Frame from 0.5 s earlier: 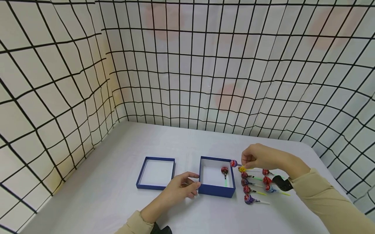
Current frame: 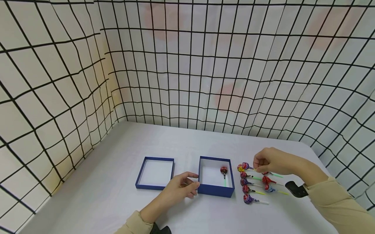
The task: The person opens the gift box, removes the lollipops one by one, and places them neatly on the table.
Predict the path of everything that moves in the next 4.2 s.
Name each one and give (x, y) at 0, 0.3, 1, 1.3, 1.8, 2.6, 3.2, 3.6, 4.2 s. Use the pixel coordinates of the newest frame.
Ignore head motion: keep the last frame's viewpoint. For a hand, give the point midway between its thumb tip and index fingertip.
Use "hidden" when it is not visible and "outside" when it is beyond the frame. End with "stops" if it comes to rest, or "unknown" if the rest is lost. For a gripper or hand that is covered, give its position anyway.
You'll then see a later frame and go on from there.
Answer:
pink and purple lollipop with yellow stick: (247, 166) (255, 172) (271, 189) (274, 195) (273, 196) stops
right hand: (258, 172) (265, 176) (282, 193) (285, 198) (284, 199) (283, 198) (268, 185) (253, 176) (233, 170)

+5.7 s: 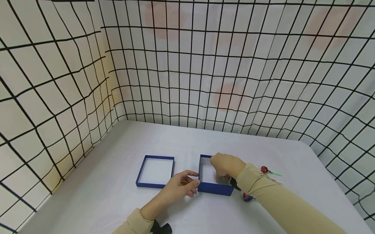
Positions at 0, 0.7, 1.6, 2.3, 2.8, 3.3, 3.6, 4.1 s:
dark red lollipop with green stick: hidden (206, 171) (206, 172) (211, 165) (224, 163) (247, 172) (261, 180) (275, 199)
right hand: (220, 177) (217, 177) (220, 173) (227, 168) (241, 168) (264, 177) (279, 186) (296, 201)

